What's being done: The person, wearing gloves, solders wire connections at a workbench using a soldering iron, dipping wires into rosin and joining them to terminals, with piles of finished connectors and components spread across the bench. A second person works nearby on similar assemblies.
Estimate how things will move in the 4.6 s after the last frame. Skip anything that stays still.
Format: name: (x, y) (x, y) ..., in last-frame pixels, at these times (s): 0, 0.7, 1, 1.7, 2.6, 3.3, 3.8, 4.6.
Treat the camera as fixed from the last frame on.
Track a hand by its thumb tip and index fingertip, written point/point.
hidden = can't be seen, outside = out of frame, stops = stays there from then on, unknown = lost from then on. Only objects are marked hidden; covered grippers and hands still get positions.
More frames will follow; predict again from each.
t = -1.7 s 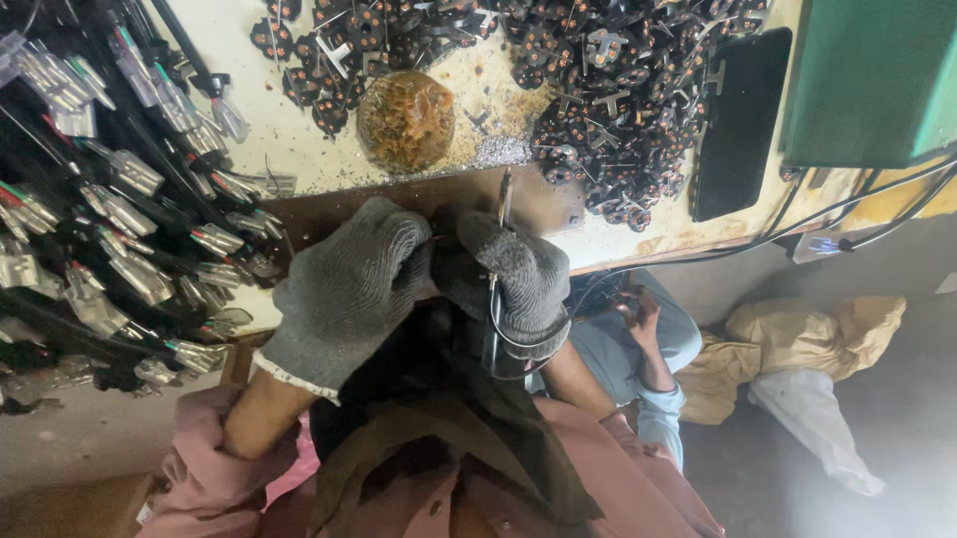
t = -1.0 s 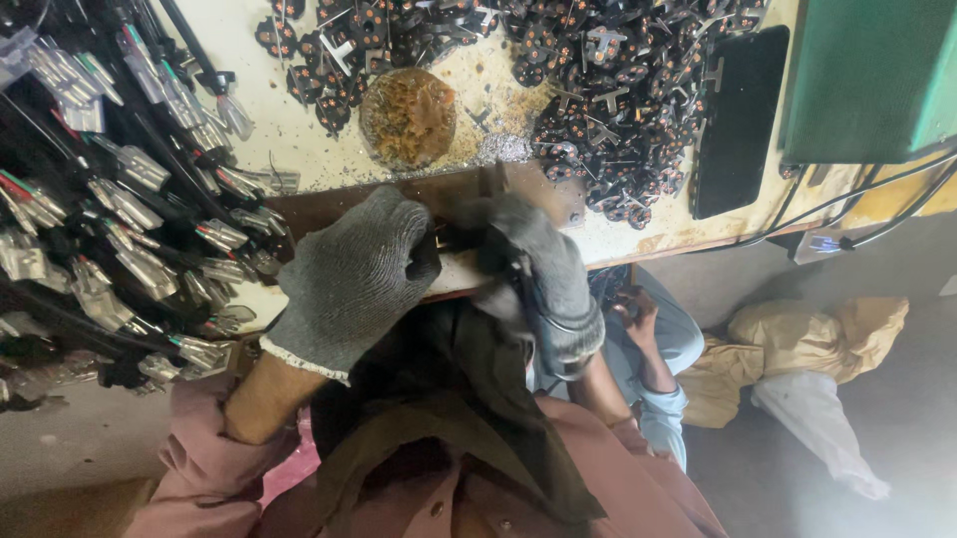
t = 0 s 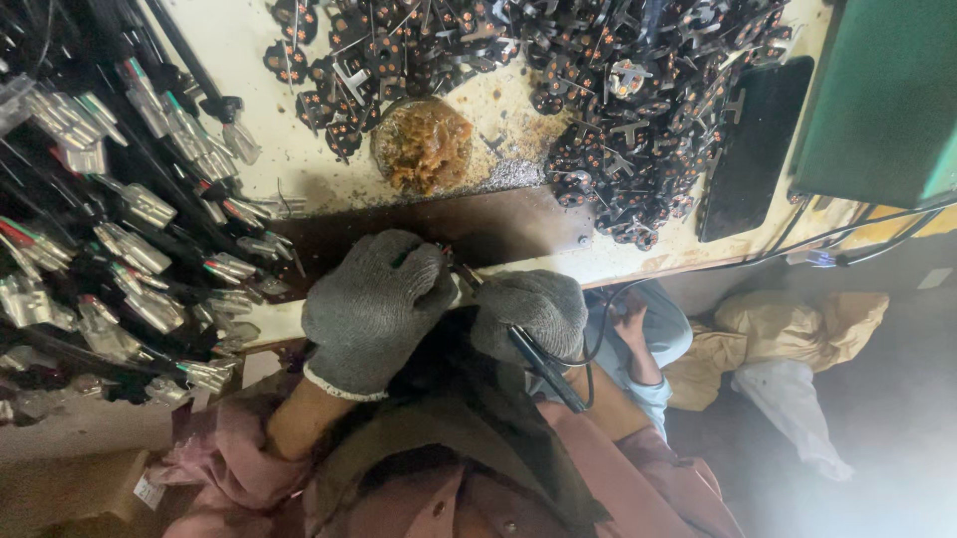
soldering iron: (516, 332) (523, 323) (504, 335) (511, 327) (579, 291) (577, 280) (575, 277) (555, 281)
black cable with terminal disc attached: (444, 254) (448, 250) (447, 256) (447, 249) (418, 241) (420, 243) (421, 242) (449, 244)
black terminal disc with copper contacts: hidden hidden hidden hidden hidden (520, 220) (523, 216) (493, 210)
left hand: (448, 281)/(437, 261) (443, 275)/(433, 253) (452, 279)/(436, 263) (446, 270)/(430, 259) (408, 255)/(402, 247) (414, 259)/(404, 246) (414, 256)/(405, 245) (436, 265)/(430, 247)
right hand: (488, 298)/(488, 296) (488, 299)/(491, 286) (491, 320)/(476, 301) (481, 298)/(482, 296) (543, 221)/(550, 213) (535, 239)/(557, 202) (519, 229)/(549, 210) (516, 269)/(517, 245)

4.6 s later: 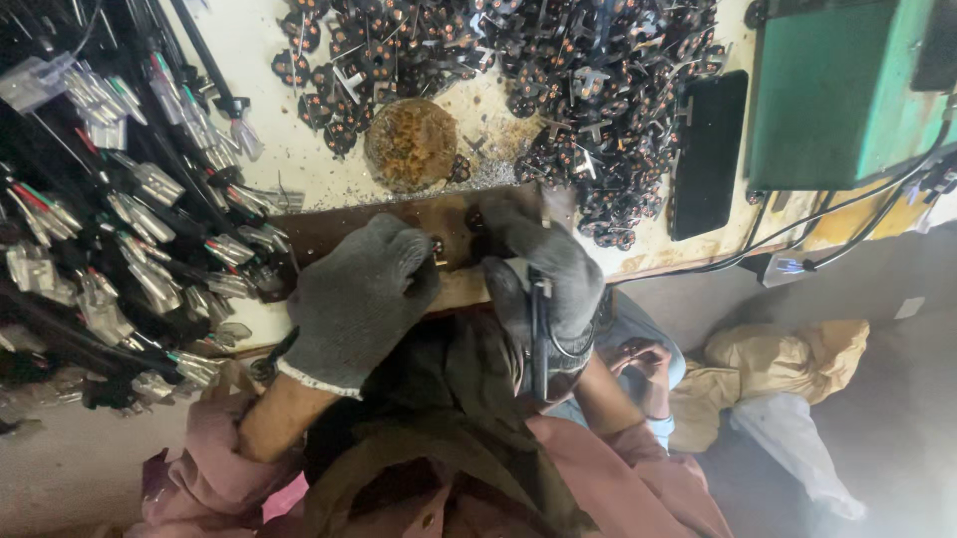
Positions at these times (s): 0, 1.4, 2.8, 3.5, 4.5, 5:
soldering iron: (538, 284) (551, 256) (510, 290) (512, 286) (560, 287) (529, 279)
black cable with red and green wires: hidden hidden (409, 290) (422, 300) (407, 250) (399, 239)
left hand: (425, 274)/(419, 255) outside (392, 286)/(395, 272) (420, 317)/(418, 299) (414, 262)/(393, 255) (399, 242)/(373, 246)
right hand: (501, 275)/(501, 251) (518, 236)/(524, 238) (436, 298)/(457, 278) (450, 304)/(457, 274) (502, 261)/(539, 248) (492, 243)/(493, 208)

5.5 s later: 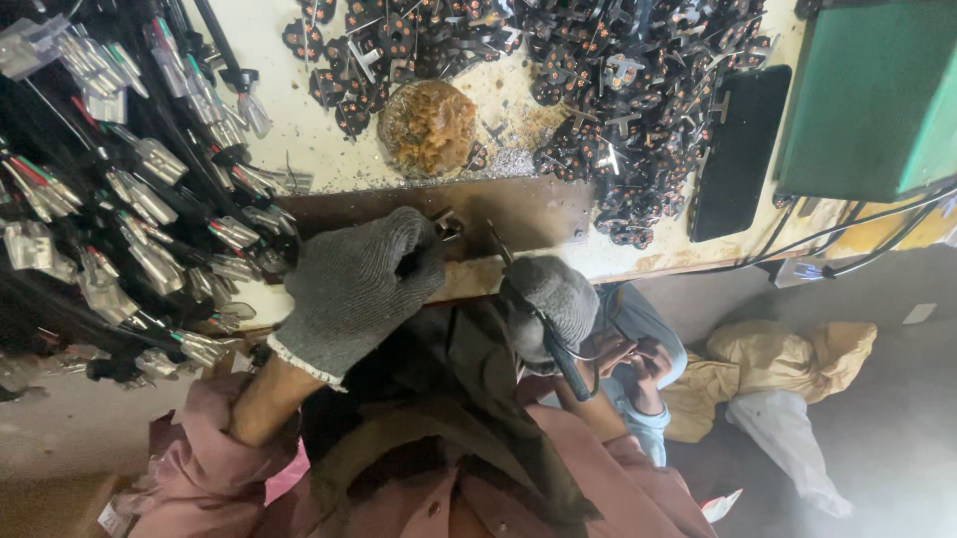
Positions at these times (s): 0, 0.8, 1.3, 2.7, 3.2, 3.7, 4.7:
soldering iron: (538, 315) (514, 319) (525, 309) (519, 305) (524, 314) (531, 310) (537, 283)
black cable with red and green wires: (434, 239) (289, 325) (298, 323) (295, 317) stops
left hand: (439, 257)/(420, 250) (440, 257)/(422, 252) (455, 270)/(434, 255) (450, 253)/(430, 247) (453, 259)/(429, 255) (452, 254)/(432, 246) (453, 274)/(437, 260)
right hand: (504, 288)/(509, 269) (489, 308)/(493, 290) (481, 309)/(486, 291) (485, 300)/(493, 282) (488, 302)/(495, 285) (496, 304)/(499, 283) (510, 235)/(506, 226)

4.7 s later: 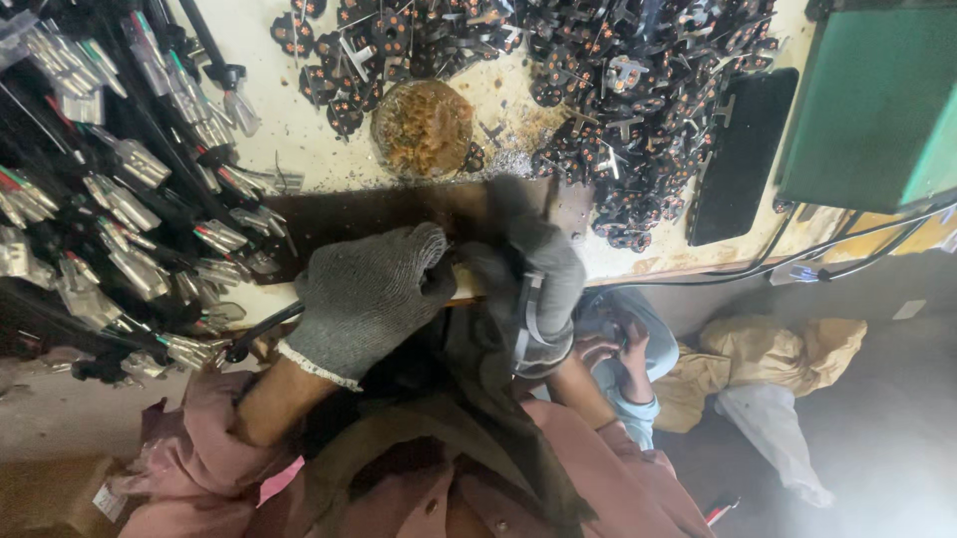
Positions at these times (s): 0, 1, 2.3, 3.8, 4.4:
soldering iron: (534, 281) (536, 296) (551, 309) (497, 280) (515, 312)
black cable with red and green wires: (290, 312) (427, 262) (389, 218) (437, 248) (272, 324)
black terminal disc with copper contacts: hidden (456, 222) (360, 175) (451, 220) (440, 233)
left hand: (448, 273)/(432, 258) (446, 280)/(427, 245) (404, 245)/(383, 236) (430, 265)/(429, 241) (426, 250)/(417, 232)
right hand: (508, 232)/(503, 222) (467, 289)/(471, 273) (494, 258)/(505, 248) (453, 264)/(466, 226) (484, 286)/(493, 258)

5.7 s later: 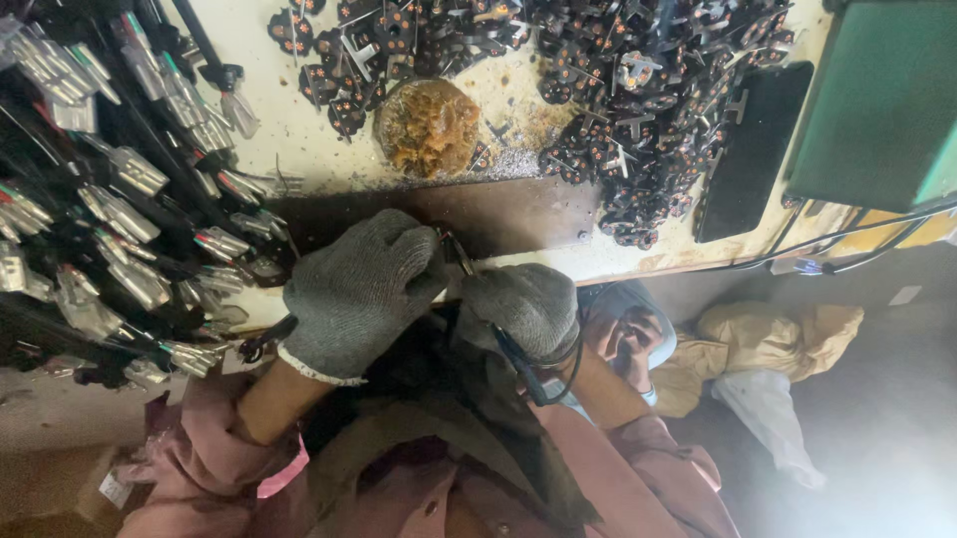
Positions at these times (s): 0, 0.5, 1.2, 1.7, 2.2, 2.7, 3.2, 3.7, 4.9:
soldering iron: (498, 329) (500, 319) (571, 251) (561, 254) (494, 280) (535, 281) (516, 279) (523, 287) (547, 216)
black cable with red and green wires: (281, 327) (283, 326) (282, 327) (283, 323) (282, 327) (276, 326) (416, 252) (453, 252) (282, 333)
black terminal disc with copper contacts: (441, 236) (443, 229) (441, 230) (444, 225) (447, 236) (442, 230) (450, 243) (463, 245) (458, 236)
black terminal disc with copper contacts: (481, 155) (481, 155) (481, 155) (481, 155) (488, 179) (493, 200) (491, 198) (490, 197) hidden
left hand: (438, 266)/(427, 250) (437, 253)/(425, 249) (436, 258)/(427, 242) (439, 251)/(428, 237) (438, 257)/(433, 243) (432, 260)/(425, 237) (417, 259)/(413, 217) (436, 272)/(441, 244) (445, 257)/(447, 240)
right hand: (474, 304)/(477, 295) (470, 303)/(471, 280) (502, 208)/(518, 183) (494, 209)/(527, 184) (497, 287)/(469, 253) (512, 271)/(513, 243) (466, 243)/(479, 229) (472, 258)/(479, 231) (506, 169)/(540, 139)

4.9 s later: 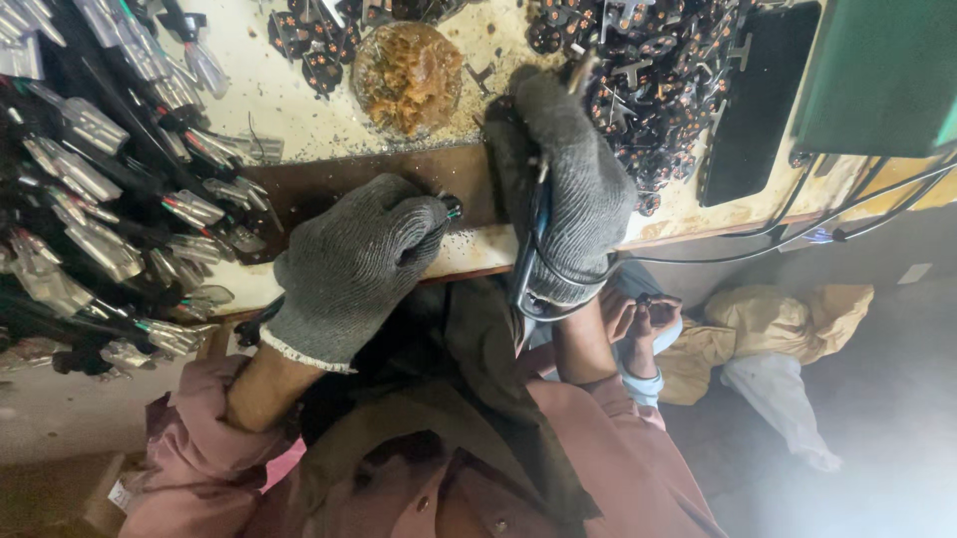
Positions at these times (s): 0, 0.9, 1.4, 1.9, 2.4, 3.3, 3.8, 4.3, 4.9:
soldering iron: (541, 179) (541, 258) (537, 254) (520, 271) (524, 294) (544, 272) (535, 275) (567, 255) (506, 240)
black cable with red and green wires: (269, 312) (271, 312) (273, 309) (275, 309) (276, 307) (274, 306) (275, 304) (269, 305) (426, 208)
left hand: (438, 230)/(438, 212) (438, 229)/(436, 216) (438, 230)/(437, 218) (435, 235)/(436, 217) (434, 237)/(437, 212) (438, 234)/(438, 219) (437, 235)/(437, 212) (443, 222)/(438, 207) (406, 244)/(396, 203)
right hand: (497, 132)/(530, 94) (495, 226)/(491, 199) (489, 219)/(488, 196) (498, 249)/(477, 222) (498, 253)/(486, 226) (504, 233)/(490, 213) (488, 247)/(484, 227) (508, 195)/(526, 183) (470, 204)/(487, 184)

